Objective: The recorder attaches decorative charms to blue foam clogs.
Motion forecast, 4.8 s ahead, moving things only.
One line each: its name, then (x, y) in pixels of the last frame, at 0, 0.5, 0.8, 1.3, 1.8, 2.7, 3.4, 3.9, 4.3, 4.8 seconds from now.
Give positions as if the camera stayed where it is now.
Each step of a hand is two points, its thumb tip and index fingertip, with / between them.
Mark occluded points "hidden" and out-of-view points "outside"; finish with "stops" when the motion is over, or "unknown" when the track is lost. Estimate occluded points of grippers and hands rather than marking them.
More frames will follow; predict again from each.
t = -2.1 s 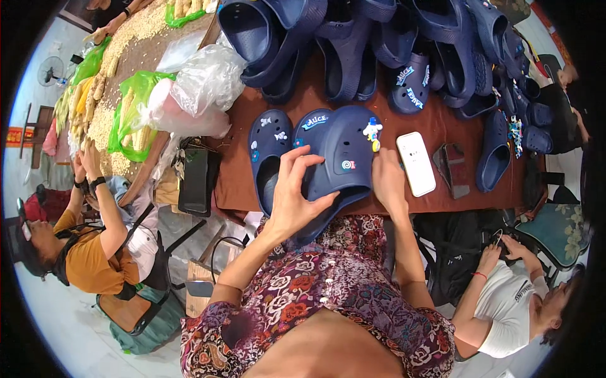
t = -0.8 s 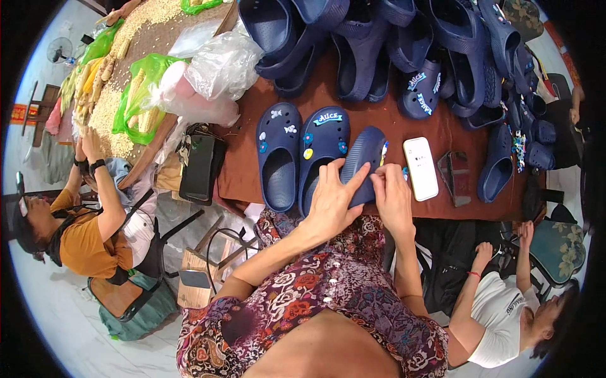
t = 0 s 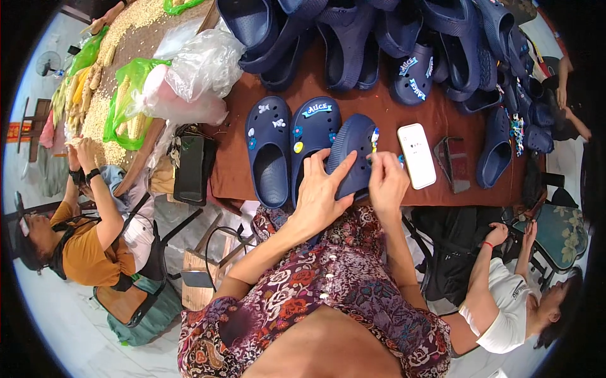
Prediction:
navy foam clog: (352, 151) (351, 156) (351, 154) (351, 156) (350, 159) (299, 124) (290, 101) stops
bunch of blue and white charms: (517, 134) (517, 134) (517, 134) (517, 134) (517, 134) (517, 134) (517, 134) (517, 134) (550, 109) (529, 98)
round yellow charm: (374, 148) (374, 148) (374, 151) (374, 154) (383, 152) (396, 148) (390, 147) stops
left hand: (348, 196)/(354, 153) (346, 196)/(350, 153) (347, 199)/(359, 166) (345, 207)/(359, 176) (341, 208)/(358, 179) (285, 113)/(292, 86) (467, 77)/(469, 80) (512, 85)/(521, 88) (503, 73)/(513, 79) (483, 68)/(497, 74)
right hand: (374, 155)/(374, 159) (384, 155)/(385, 153) (373, 147)/(375, 151) (377, 159)/(373, 149) (367, 139)/(373, 134) (400, 139)/(396, 131) (515, 126)/(510, 113) (535, 126)/(533, 109) (533, 120)/(530, 104) (514, 107)/(509, 85)

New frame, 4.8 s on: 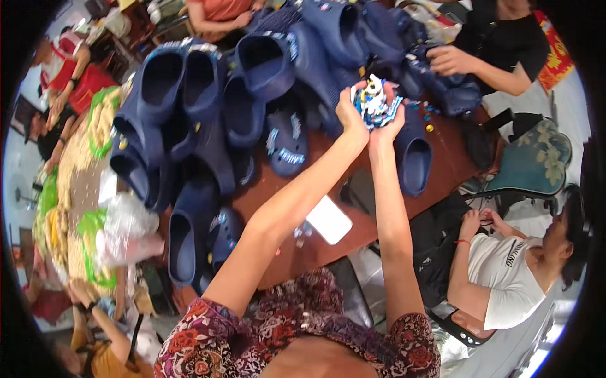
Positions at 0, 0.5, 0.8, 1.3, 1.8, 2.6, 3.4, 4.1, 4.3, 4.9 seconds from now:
navy foam clog: (191, 232) (191, 232) (191, 232) (191, 232) (191, 232) (190, 234) (184, 243) (255, 252) (252, 248) (236, 252)
navy clog with Alice banner and flower charms: (224, 241) (224, 241) (224, 241) (224, 241) (224, 241) (224, 265) (190, 268) stops
navy clog with rabbit and flower charms: (194, 284) (194, 284) (194, 284) (194, 284) (194, 284) (203, 286) (175, 278) stops
bunch of blue and white charms: (375, 102) (272, 201) (268, 202) (269, 198) stops
left hand: (344, 90)/(363, 84) (251, 196)/(262, 184) (249, 198)/(256, 186) (264, 204)/(246, 192) (170, 265)/(159, 251) (185, 264)/(175, 238) (185, 280)/(176, 258) (251, 297)/(242, 282) (254, 281)/(250, 264) (217, 261)/(225, 260)
right hand: (400, 101)/(385, 82) (291, 181)/(278, 175) (285, 181)/(276, 174) (290, 168)/(288, 163) (288, 195)/(285, 186) (244, 263)/(250, 240) (229, 249)/(240, 230) (275, 266)/(283, 239) (269, 264)/(278, 238) (280, 241)/(276, 229)

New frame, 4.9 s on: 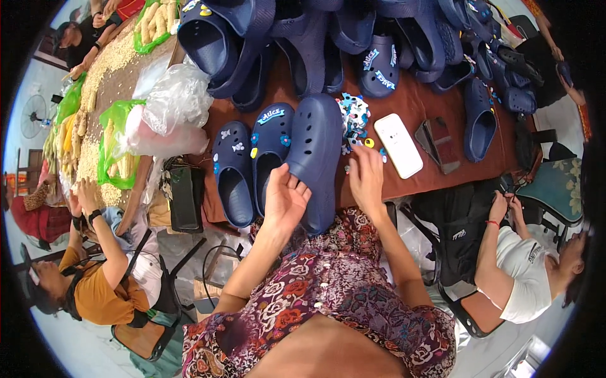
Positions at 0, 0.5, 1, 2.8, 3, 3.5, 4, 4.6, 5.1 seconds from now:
small round pink and blue charm: (347, 169) hidden hidden (338, 156) (325, 152) stops
pale square charm: hidden hidden hidden hidden hidden hidden hidden (373, 168) (359, 164)
left hand: (285, 164)/(294, 164) (292, 180)/(295, 185) (303, 173)/(306, 180) (310, 156)/(316, 155) (311, 158)/(318, 155) (312, 160)/(321, 160) (314, 160)/(323, 158) (303, 160)/(315, 161) (289, 163)/(307, 159)
right hand: (356, 161)/(356, 146) (326, 122)/(326, 106) (344, 136)/(345, 122) (338, 158)/(338, 156) (329, 149)/(326, 146) (328, 148)/(326, 146) (324, 149)/(325, 148) (336, 160)/(331, 153) (375, 173)/(377, 166)

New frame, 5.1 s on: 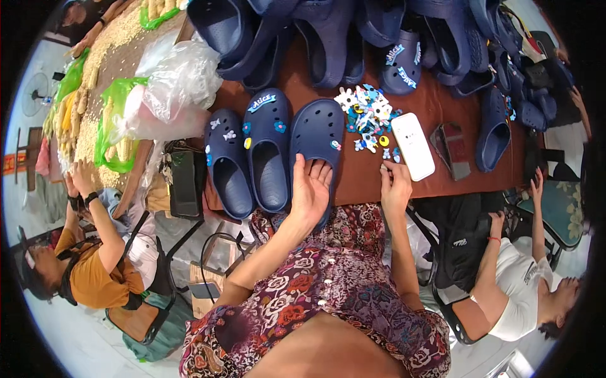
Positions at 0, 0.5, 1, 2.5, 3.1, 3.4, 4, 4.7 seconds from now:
navy foam clog: (315, 151) (315, 152) (312, 154) (309, 164) (310, 167) (305, 166) (305, 156) (315, 163)
pale square charm: (372, 161) (357, 155) (313, 144) (325, 146) (330, 152) (321, 148) (308, 143) (298, 157)
left hand: (299, 154)/(318, 150) (300, 153)/(308, 152) (309, 160)/(318, 155) (328, 169)/(329, 156) (333, 175)/(331, 162) (328, 169)/(328, 155) (309, 160)/(314, 149) (294, 170)/(305, 165)
right hand: (385, 170)/(387, 164) (358, 160)/(361, 151) (317, 144)/(319, 138) (328, 147)/(327, 144) (334, 152)/(334, 147) (324, 147)/(325, 142) (323, 147)/(316, 138) (328, 183)/(327, 166)

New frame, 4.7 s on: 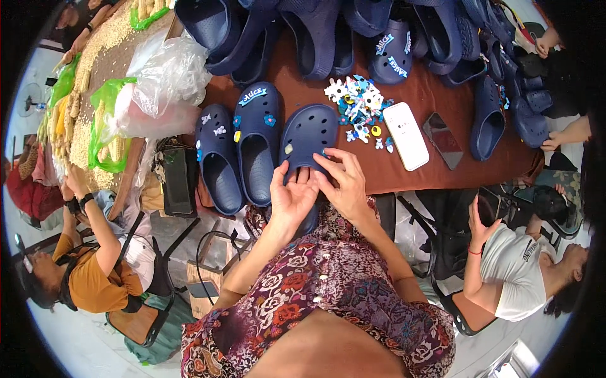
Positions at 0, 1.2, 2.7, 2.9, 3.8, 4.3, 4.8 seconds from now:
white rabbit charm: (351, 135) (344, 136) (325, 130) (324, 130) (325, 133) (319, 131) (320, 130)
left hand: (286, 163)/(297, 158) (307, 154)/(317, 139) (311, 155)/(322, 151) (311, 155)/(322, 150) (319, 161)/(329, 158) (307, 154)/(319, 145) (306, 152)/(316, 139)
right hand: (320, 175)/(319, 157) (346, 141)/(348, 136) (330, 131)/(331, 128) (330, 131)/(331, 129) (329, 134)/(332, 131) (329, 135)/(328, 128) (323, 133)/(325, 131)

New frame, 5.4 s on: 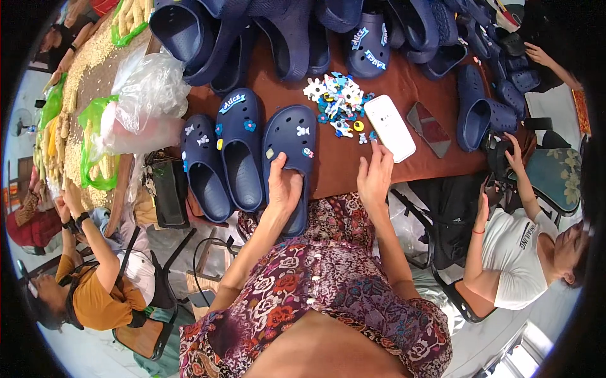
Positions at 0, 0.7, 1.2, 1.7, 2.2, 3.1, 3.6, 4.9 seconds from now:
small white charm: (363, 138) (360, 139) (357, 145) (327, 127) (308, 122) (312, 128) (310, 127) (306, 127)
left hand: (281, 154)/(289, 141) (277, 153)/(287, 137) (286, 156)/(293, 139) (287, 157)/(293, 138) (294, 159)/(302, 142) (308, 175)/(316, 163) (298, 170)/(307, 152) (297, 168)/(304, 148)
right hand: (365, 160)/(375, 141) (363, 145)/(367, 137) (358, 150)/(364, 145) (326, 131)/(331, 124) (311, 124)/(312, 121) (312, 128)/(314, 106) (311, 126)/(315, 106) (312, 130)/(314, 123)

